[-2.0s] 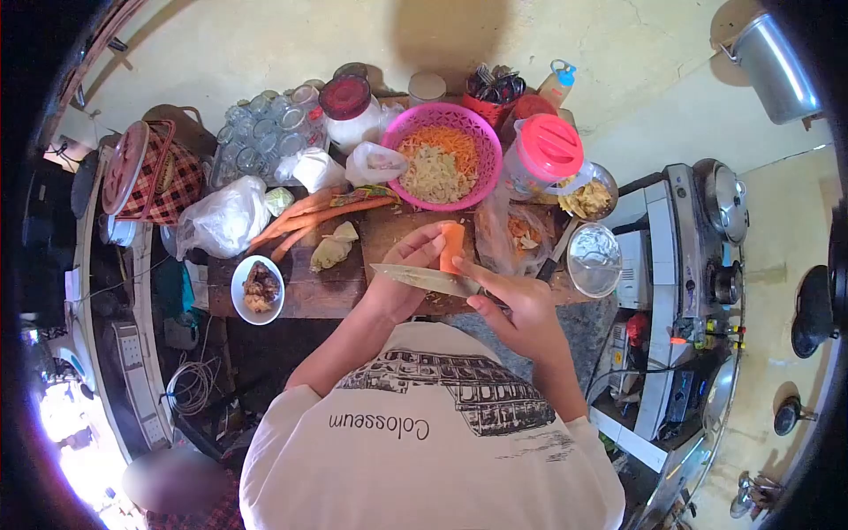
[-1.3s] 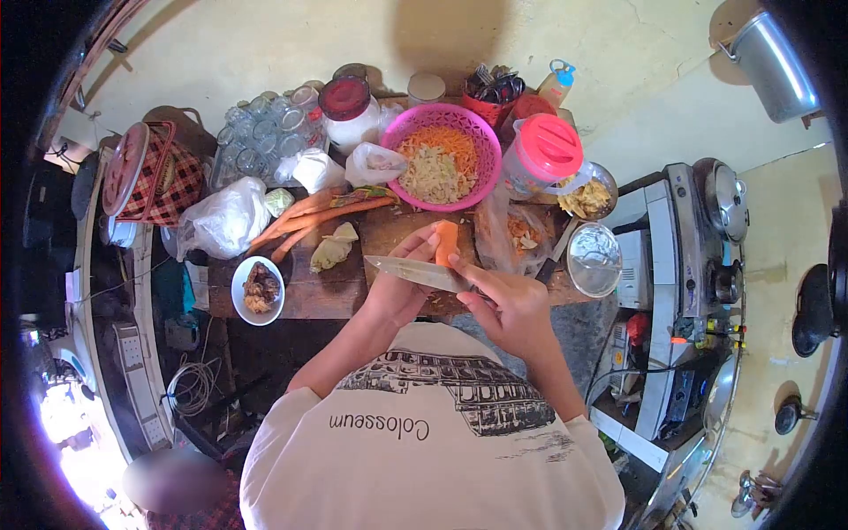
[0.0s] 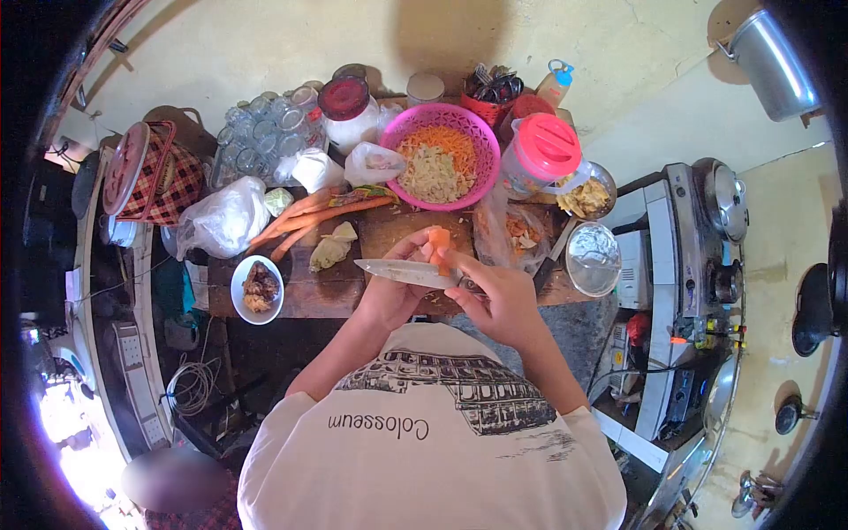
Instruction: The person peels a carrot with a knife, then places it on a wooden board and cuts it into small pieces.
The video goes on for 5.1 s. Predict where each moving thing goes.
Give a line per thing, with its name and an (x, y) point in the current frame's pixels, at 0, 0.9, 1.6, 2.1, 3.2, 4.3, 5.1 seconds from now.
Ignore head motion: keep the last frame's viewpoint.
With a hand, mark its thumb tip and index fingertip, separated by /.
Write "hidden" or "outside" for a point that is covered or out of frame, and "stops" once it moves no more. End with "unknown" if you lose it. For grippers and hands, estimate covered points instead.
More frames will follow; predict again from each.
short carrot piece: (440, 250) (444, 264) (445, 272) (454, 278) (485, 262) (479, 240) (470, 244)
kitchen knife with dark handle: (421, 274) (423, 275) (428, 273) (435, 260) (493, 239) (470, 274) (457, 270)
left hand: (422, 243)/(435, 232) (431, 263)/(439, 246) (433, 269)/(436, 248) (443, 268)/(449, 246) (480, 254)/(482, 244) (466, 236)/(477, 221) (457, 242)/(466, 222)
right hand: (451, 294)/(450, 259) (457, 295)/(459, 243) (457, 292)/(464, 244) (463, 283)/(468, 248) (508, 253)/(500, 247) (500, 295)/(500, 255) (485, 296)/(488, 248)

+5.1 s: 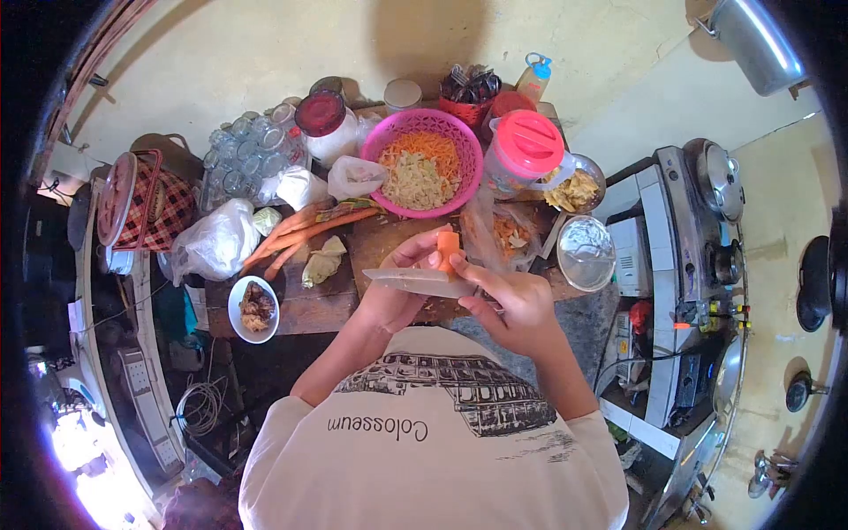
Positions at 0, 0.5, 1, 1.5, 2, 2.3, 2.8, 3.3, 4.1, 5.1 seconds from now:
short carrot piece: (448, 253) (445, 260) (444, 269) (445, 284) (451, 277) (445, 264) (439, 256) (441, 255) (436, 257) (437, 264)
kitchen knife with dark handle: (433, 282) (424, 271) (422, 277) (422, 273) (482, 248) (505, 238) (481, 247) (431, 293) (423, 294) (416, 282)
left hand: (433, 253)/(443, 231) (427, 262)/(447, 244) (434, 278)/(445, 248) (435, 282)/(438, 253) (442, 273)/(444, 251) (435, 261)/(445, 243) (423, 253)/(437, 236) (424, 254)/(439, 235) (423, 258)/(433, 233) (422, 264)/(434, 240)
right hand: (464, 306)/(461, 259) (460, 296)/(458, 256) (457, 293)/(460, 248) (457, 293)/(460, 253) (460, 268)/(463, 248) (515, 236)/(493, 238) (489, 251)/(477, 242) (459, 308)/(456, 260) (452, 310)/(449, 264) (448, 302)/(450, 257)

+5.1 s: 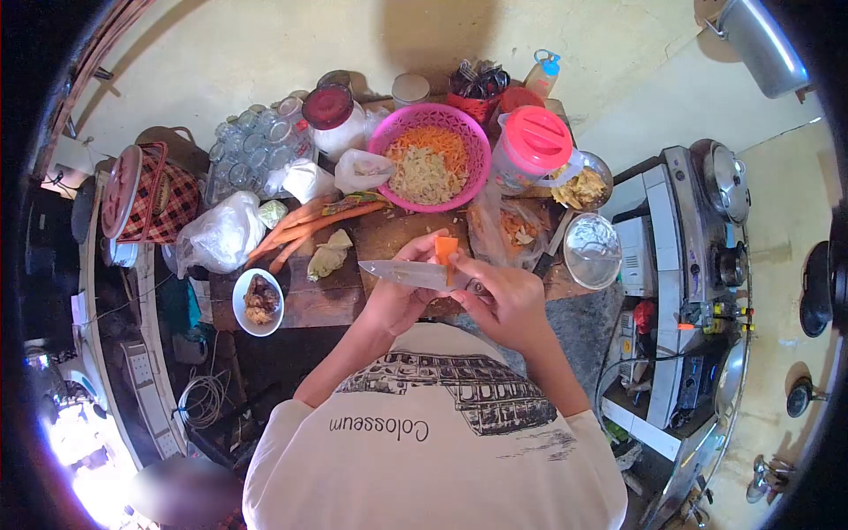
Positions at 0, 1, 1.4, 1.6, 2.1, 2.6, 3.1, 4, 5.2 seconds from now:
short carrot piece: (445, 258) (448, 275) (449, 275) (450, 270) (445, 258) (448, 250) (446, 254) (446, 263) (449, 286)
kitchen knife with dark handle: (424, 276) (425, 267) (424, 260) (428, 242) (522, 228) (493, 237) (440, 294) (429, 288) (432, 280)
left hand: (430, 257)/(442, 234) (435, 273)/(443, 242) (436, 271)/(445, 244) (438, 263)/(444, 242) (432, 254)/(443, 234) (429, 247)/(439, 228) (430, 253)/(436, 233) (426, 261)/(436, 247) (437, 278)/(443, 257)
right hand: (456, 296)/(458, 251) (459, 286)/(468, 243) (459, 282)/(459, 241) (463, 274)/(460, 238) (530, 235)/(509, 232) (507, 249)/(497, 225) (468, 310)/(462, 264) (463, 307)/(457, 267) (466, 300)/(468, 259)

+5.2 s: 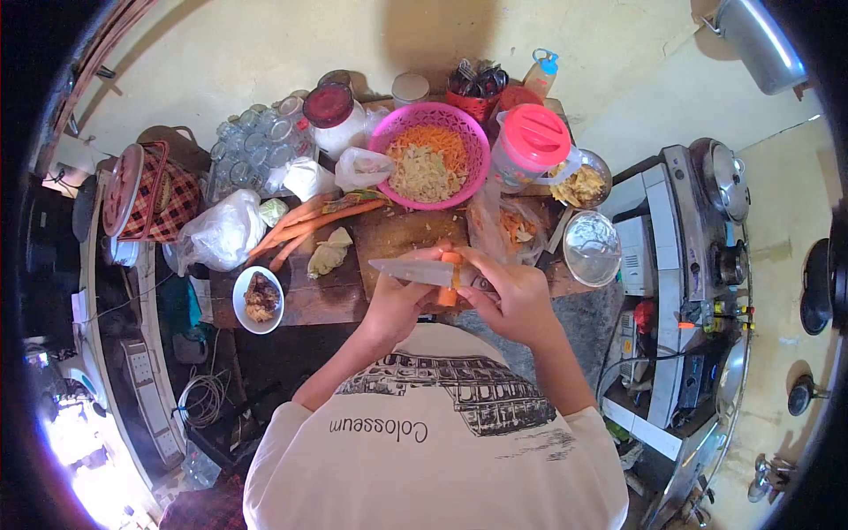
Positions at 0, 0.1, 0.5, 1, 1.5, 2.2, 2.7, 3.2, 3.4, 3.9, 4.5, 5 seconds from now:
short carrot piece: (448, 280) (450, 281) (454, 265) (455, 246) (451, 248) (448, 253) (447, 258) (449, 265) (451, 269) (456, 277) stops
kitchen knife with dark handle: (431, 273) (430, 266) (516, 213) (446, 287) (433, 285) (429, 276) (425, 275) (426, 276) (428, 274) (431, 265) (433, 250) (435, 256)
left hand: (436, 272)/(442, 251) (437, 274)/(444, 254) (438, 256)/(450, 238) (438, 243)/(453, 224) (434, 244)/(448, 226) (429, 249)/(443, 233) (429, 253)/(442, 236) (434, 266)/(445, 242) (440, 269)/(452, 248) (442, 274)/(452, 251) (441, 266)/(452, 249) (441, 270)/(452, 256)
right hand: (464, 293)/(466, 252) (465, 289)/(468, 251) (523, 224)/(525, 213) (474, 302)/(472, 252) (470, 305)/(463, 258) (464, 296)/(463, 249) (463, 290)/(465, 233) (462, 293)/(460, 240) (463, 290)/(464, 242) (466, 284)/(469, 243) (466, 272)/(464, 239) (466, 278)/(460, 247)

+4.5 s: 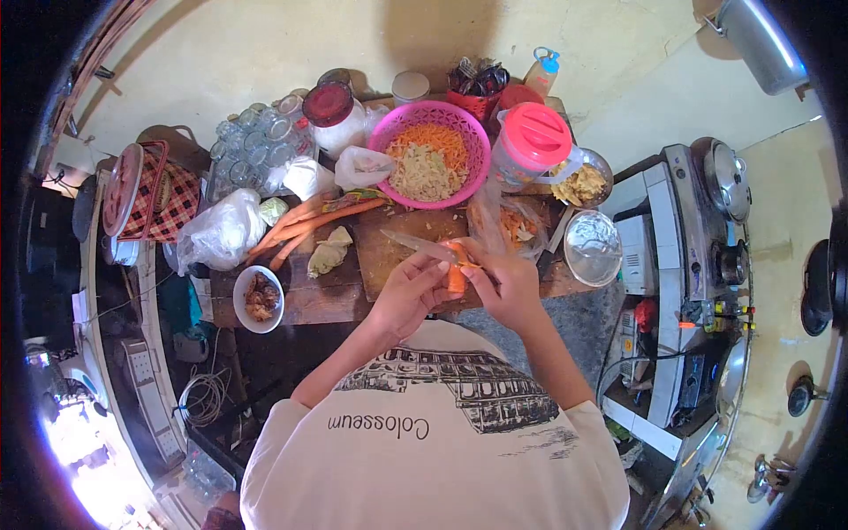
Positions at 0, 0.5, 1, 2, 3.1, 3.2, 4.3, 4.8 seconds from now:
short carrot piece: (456, 272) (457, 277) (455, 278) (443, 246) (444, 252) (445, 252) (444, 263) (444, 274)
kitchen knife with dark handle: (433, 250) (435, 257) (438, 253) (504, 214) (428, 294) (428, 295) (419, 286) (418, 286)
left hand: (441, 266)/(452, 249) (440, 271)/(452, 256) (442, 269)/(453, 252) (430, 248)/(428, 221) (428, 254)/(439, 229) (428, 256)/(440, 232) (430, 262)/(440, 241) (428, 266)/(446, 253)
right hand: (466, 272)/(464, 239) (466, 278)/(460, 247) (469, 271)/(465, 252) (516, 228)/(489, 232) (458, 310)/(453, 258) (458, 311)/(453, 261) (453, 306)/(454, 265) (452, 300)/(457, 246)

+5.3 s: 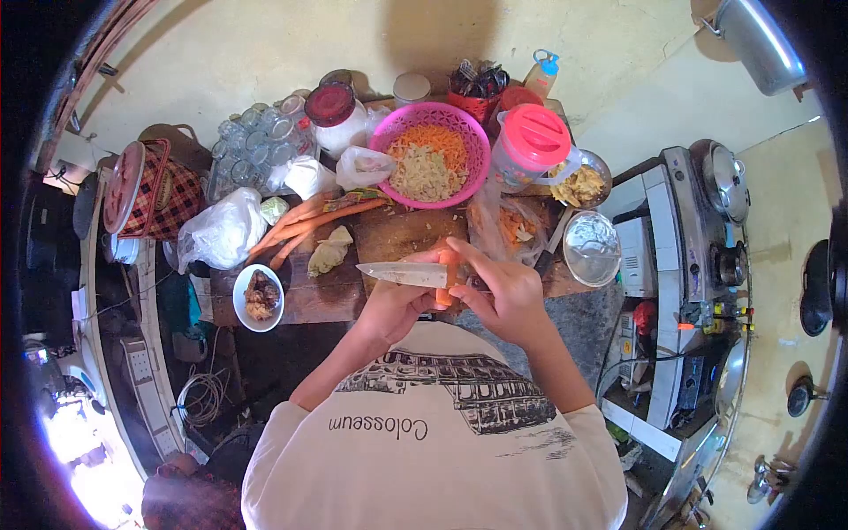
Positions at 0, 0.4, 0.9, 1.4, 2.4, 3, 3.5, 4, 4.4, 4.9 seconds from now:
short carrot piece: (445, 278) (445, 277) (448, 275) (454, 273) (449, 244) (446, 252) stops
kitchen knife with dark handle: (421, 274) (421, 266) (425, 262) (430, 236) (454, 266) (444, 295) (443, 292) (440, 291) (437, 294) (431, 290)
left hand: (440, 274)/(456, 249) (433, 273)/(445, 251) (433, 270)/(442, 251) (442, 266)/(447, 251) (431, 244)/(441, 228) (429, 250)/(442, 229) stops
right hand: (453, 291)/(460, 244) (453, 282)/(460, 245) (457, 276)/(455, 242) (458, 263)/(459, 241) (475, 274)/(470, 239) (470, 308)/(463, 262) (469, 306)/(462, 262) (469, 306)/(460, 261) (466, 307)/(459, 267) (460, 306)/(460, 267)

